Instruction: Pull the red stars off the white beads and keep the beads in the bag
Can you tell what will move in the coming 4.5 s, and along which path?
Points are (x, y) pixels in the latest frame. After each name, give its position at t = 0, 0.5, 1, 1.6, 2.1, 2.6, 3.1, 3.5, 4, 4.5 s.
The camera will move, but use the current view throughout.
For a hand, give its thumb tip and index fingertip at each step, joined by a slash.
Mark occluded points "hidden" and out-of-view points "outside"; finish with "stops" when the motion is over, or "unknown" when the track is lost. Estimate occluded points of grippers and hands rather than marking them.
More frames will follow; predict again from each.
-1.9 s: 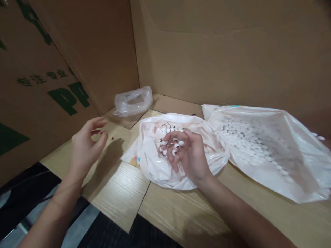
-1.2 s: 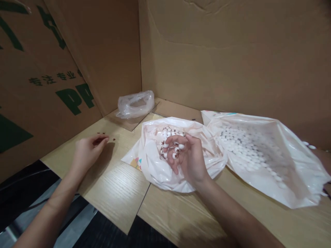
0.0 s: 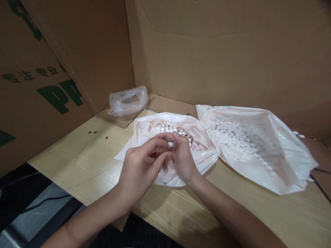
left hand: (168, 155)/(169, 150) (164, 155)/(171, 153) (163, 154)/(166, 151) (164, 155)/(167, 150) (164, 154)/(165, 153) (163, 153)/(165, 150) (165, 149)/(166, 137) (164, 148)/(167, 141) unknown
right hand: (169, 133)/(152, 144) (168, 134)/(152, 144) (168, 135)/(151, 145) (167, 134)/(151, 145) (166, 135)/(151, 146) (171, 139)/(151, 147) (175, 141)/(154, 149) (174, 150)/(155, 150) unknown

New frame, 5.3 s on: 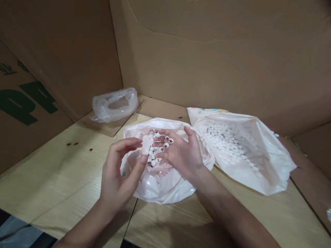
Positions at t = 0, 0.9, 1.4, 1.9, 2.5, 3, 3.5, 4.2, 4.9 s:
left hand: (143, 160)/(136, 142) (141, 158)/(138, 146) (138, 155)/(137, 144) (139, 154)/(138, 146) (143, 158)/(144, 154) (144, 166)/(146, 165) (143, 164)/(145, 162) (144, 161)/(144, 156) (143, 160)/(143, 155)
right hand: (183, 126)/(160, 132) (188, 136)/(159, 121) (171, 161)/(172, 115) (247, 160)/(220, 127) (211, 138)/(218, 130) (214, 130)/(218, 126) (216, 130)/(219, 125) (221, 135)/(221, 127) (215, 131)/(220, 123)

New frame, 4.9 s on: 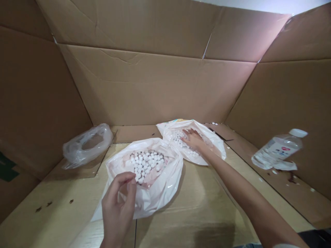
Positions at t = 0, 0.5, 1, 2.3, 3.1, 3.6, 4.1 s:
second handful of white beads: hidden hidden (153, 159) (138, 168) (135, 171) (135, 172) (135, 175)
left hand: (133, 182)/(132, 178) (132, 181)/(130, 178) (52, 208)/(51, 205) (129, 174)/(127, 169) (131, 180)/(130, 179) (131, 182)/(125, 180) (131, 182)/(123, 186)
right hand: (181, 138)/(183, 131) (188, 129)/(181, 129) (169, 143)/(149, 148) (155, 149)/(133, 155) (152, 162)/(129, 162) (153, 165)/(129, 165) (149, 175)/(127, 168)

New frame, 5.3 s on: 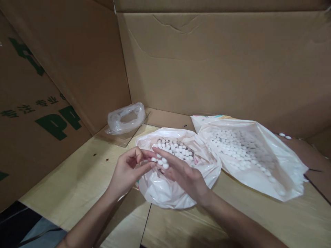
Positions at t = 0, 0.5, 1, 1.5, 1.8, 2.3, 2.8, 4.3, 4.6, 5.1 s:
second handful of white beads: (161, 161) (166, 154) (167, 157) (167, 155) (167, 154) (167, 157) (162, 163) (163, 165) stops
small dark red star: (95, 154) hidden hidden hidden (123, 146) hidden hidden hidden hidden hidden
left hand: (155, 163)/(138, 165) (94, 157)/(101, 150) (89, 159)/(93, 156) (97, 149)/(96, 151) (124, 143)/(124, 142) (158, 158)/(154, 149) (158, 160)/(151, 150) stops
right hand: (182, 164)/(156, 150) (191, 151)/(161, 141) (191, 154)/(162, 144) (191, 147)/(162, 141) (189, 145)/(162, 141) (185, 149)/(159, 144) (178, 158)/(155, 149) (175, 164)/(154, 152) (172, 169)/(151, 153) (173, 165)/(150, 154)

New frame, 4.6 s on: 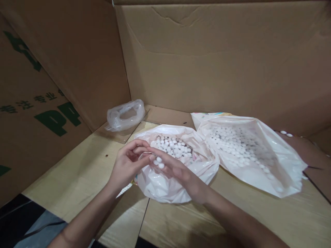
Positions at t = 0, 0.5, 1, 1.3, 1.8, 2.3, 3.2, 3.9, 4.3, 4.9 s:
second handful of white beads: (158, 161) (158, 162) (163, 151) (163, 152) (165, 152) (165, 152) (162, 155) (161, 159) stops
left hand: (156, 156)/(149, 149) (157, 156)/(149, 148) (100, 155)/(102, 152) (108, 158)/(108, 156) (106, 154)/(104, 153) (148, 156)/(146, 152) (156, 163)/(158, 163) (158, 162)/(153, 159) (158, 162)/(149, 162) (155, 161)/(155, 164)
right hand: (167, 164)/(147, 149) (169, 161)/(147, 150) (185, 141)/(155, 136) (184, 143)/(156, 137) (185, 142)/(157, 137) (186, 139)/(159, 135) (179, 151)/(153, 142) (174, 157)/(151, 142) (173, 158)/(149, 145) (174, 158)/(154, 144)

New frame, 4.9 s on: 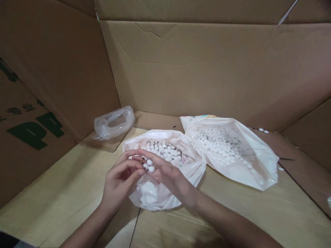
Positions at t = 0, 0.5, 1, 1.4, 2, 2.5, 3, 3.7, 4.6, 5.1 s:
left hand: (143, 169)/(143, 171) (142, 169)/(141, 174) (142, 171)/(141, 174) (142, 169)/(140, 175) (144, 170)/(139, 175) (143, 171)/(135, 173) (145, 168)/(132, 169) (145, 165)/(142, 161) (148, 166)/(141, 159) (146, 165)/(138, 153)
right hand: (159, 163)/(138, 151) (160, 165)/(137, 151) (153, 171)/(135, 151) (154, 178)/(134, 152) (152, 182)/(131, 155) (155, 179)/(133, 153) (150, 176)/(134, 154) (163, 153)/(138, 149) (158, 161)/(137, 152) (152, 157)/(141, 149)

